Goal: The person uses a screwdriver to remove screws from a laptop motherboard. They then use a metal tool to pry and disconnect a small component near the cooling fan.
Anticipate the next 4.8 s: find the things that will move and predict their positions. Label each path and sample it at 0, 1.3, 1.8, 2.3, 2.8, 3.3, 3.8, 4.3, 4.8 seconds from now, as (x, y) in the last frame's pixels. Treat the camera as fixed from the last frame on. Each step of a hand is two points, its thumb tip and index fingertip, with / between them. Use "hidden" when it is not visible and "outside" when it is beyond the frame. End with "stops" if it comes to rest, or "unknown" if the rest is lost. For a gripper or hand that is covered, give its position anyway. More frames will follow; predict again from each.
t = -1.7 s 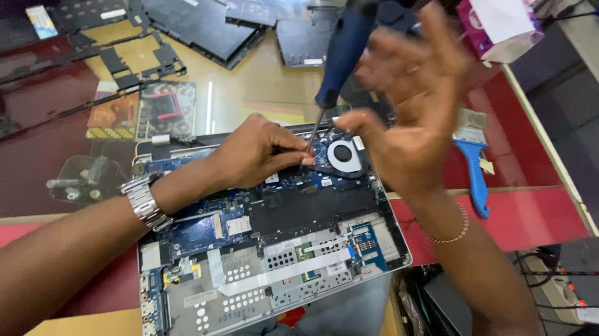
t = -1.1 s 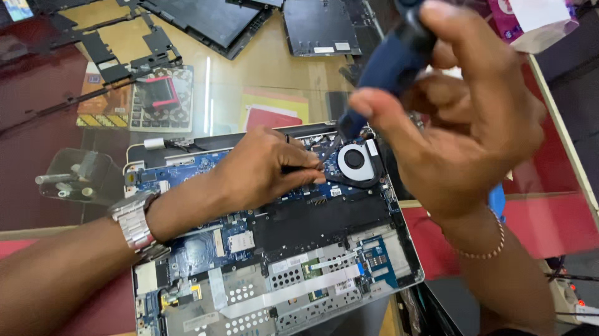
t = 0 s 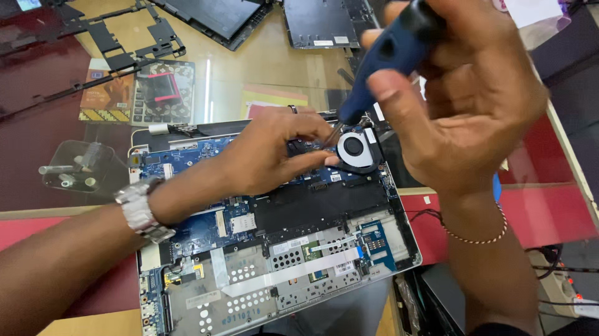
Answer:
blue-handled screwdriver: (377, 73) (363, 72) (372, 51) (364, 52) (361, 59) (348, 43) (346, 47) (372, 32) (366, 45)
left hand: (337, 165)/(336, 159) (338, 153)/(325, 160) (307, 140)/(317, 128) (312, 137)/(320, 134) (319, 128)/(332, 129) (324, 135)/(306, 139) (328, 128)/(333, 119) (323, 128)/(326, 124) (326, 140)/(313, 133)
right hand: (379, 75)/outside (303, 143)/(318, 104) (332, 98)/(331, 96) (326, 97)/(327, 98) (315, 111)/(315, 106) (314, 35)/outside (353, 59)/outside (331, 48)/outside (309, 86)/outside

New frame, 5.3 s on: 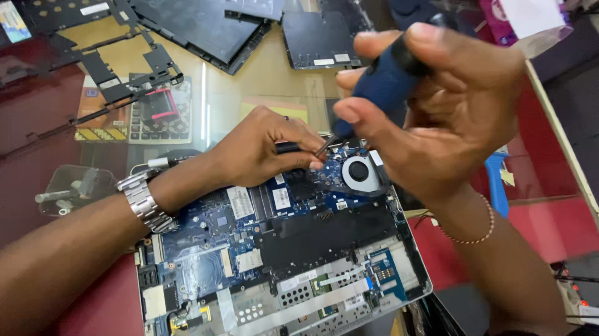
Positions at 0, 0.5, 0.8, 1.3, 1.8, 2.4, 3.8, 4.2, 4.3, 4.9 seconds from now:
blue-handled screwdriver: (379, 91) (388, 78) (356, 104) (352, 103) (380, 83) (402, 88) hidden (404, 121) (399, 123) (424, 128)
left hand: (324, 171)/(326, 168) (331, 171)/(327, 166) (328, 172)/(334, 169) (326, 174)/(333, 165) (338, 172)/(328, 165) (307, 195)/(307, 148) (319, 159)/(343, 146) (337, 162)/(344, 151) (331, 166)/(337, 156) (321, 167)/(344, 146)
right hand: (344, 105)/(425, 48) (352, 79)/(450, 27) (379, 127)/(409, 64) (375, 119)/(411, 52) (385, 85)/(445, 34) (402, 98)/(448, 22) unknown

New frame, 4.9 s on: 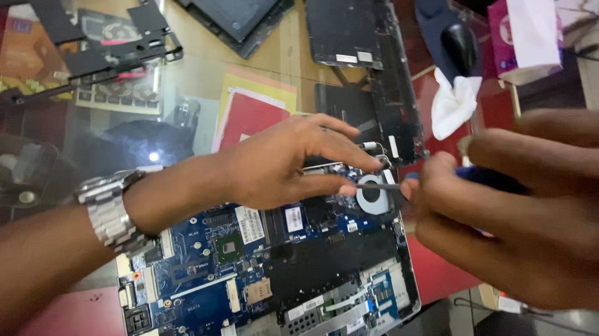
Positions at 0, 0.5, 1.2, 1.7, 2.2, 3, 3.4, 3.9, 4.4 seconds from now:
blue-handled screwdriver: (468, 177) (455, 190) (461, 186) (451, 184) (471, 199) (444, 187) (392, 179) (416, 190) (471, 161)
left hand: (349, 199)/(375, 177) (334, 193)/(351, 162) (320, 183)/(315, 178) (321, 187)/(314, 177) (324, 188)/(314, 176) (326, 185)/(312, 180) (324, 182)/(310, 183) (355, 202)/(370, 193) (357, 204)/(358, 191)
right hand: (440, 196)/(420, 154) (449, 217)/(426, 169) (478, 204)/(441, 164) (472, 197)/(433, 164) (470, 238)/(419, 191) (439, 213)/(426, 167) (443, 196)/(403, 148) (468, 173)/(471, 97) (523, 145)/(514, 113)

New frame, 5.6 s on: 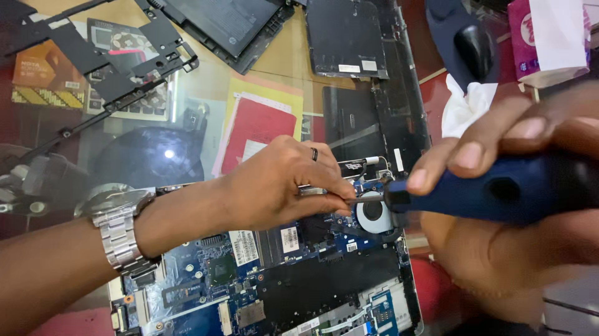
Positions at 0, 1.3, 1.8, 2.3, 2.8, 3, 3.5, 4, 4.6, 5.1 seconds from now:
blue-handled screwdriver: (473, 191) (511, 257) (482, 196) (486, 204) (473, 194) (472, 197) (438, 237) (461, 222) (506, 265) (505, 276)
left hand: (350, 220)/(358, 206) (345, 236)/(347, 219) (350, 231)/(342, 215) (336, 233)/(344, 224) (332, 229)/(342, 217) (331, 231)/(343, 220) (339, 247)/(345, 231) (351, 248)/(332, 237) (352, 237)/(340, 227) (352, 233)/(333, 229)
right hand: outside/(538, 130) (562, 297)/(452, 212) (580, 245)/(568, 175) (592, 273)/(492, 183) (563, 227)/(485, 144) (563, 233)/(450, 173) (457, 290)/(503, 180) (401, 220)/outside (413, 264)/outside (400, 262)/outside

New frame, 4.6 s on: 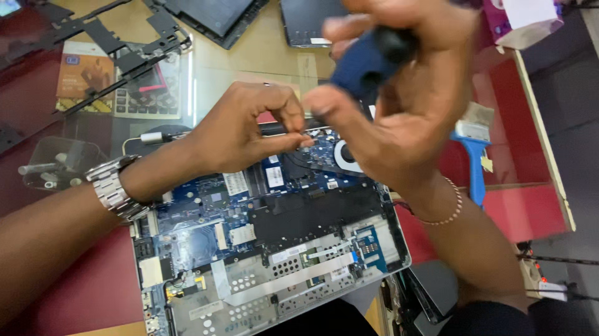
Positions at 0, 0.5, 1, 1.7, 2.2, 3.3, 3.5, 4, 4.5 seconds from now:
blue-handled screwdriver: (358, 73) (353, 76) (350, 79) (364, 85) (342, 63) (417, 74) (411, 86) (383, 110) (399, 93)
left hand: (313, 152)/(300, 140) (315, 151)/(296, 144) (311, 140)/(296, 134) (319, 154)/(320, 139) (322, 150)/(290, 141) (285, 153)/(279, 153) (290, 154)/(278, 150) (292, 159)/(279, 151) (280, 154)/(278, 151)
right hand: (312, 99)/(386, 18) (303, 99)/(388, 8) (296, 116)/(367, 22) (301, 116)/(399, 11) (322, 93)/(366, 2) (411, 87)/(423, 52) (403, 99)/(413, 64) (371, 128)/(383, 94) (391, 107)/(400, 84)

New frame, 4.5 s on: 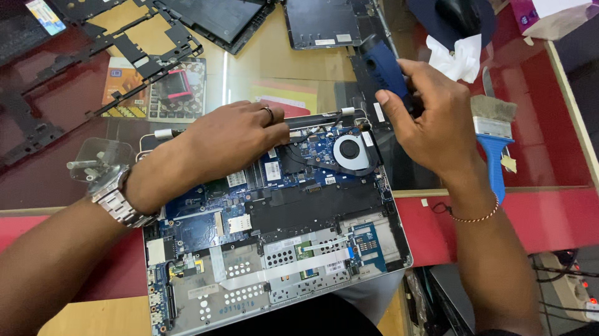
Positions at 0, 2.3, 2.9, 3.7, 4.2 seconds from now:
blue-handled screwdriver: (390, 79) hidden (395, 95) (469, 63) (440, 30)
left hand: (278, 145)/(277, 142) (270, 176)/(280, 150) (277, 185)/(282, 166) (272, 197)/(280, 167) (268, 190)/(283, 165)

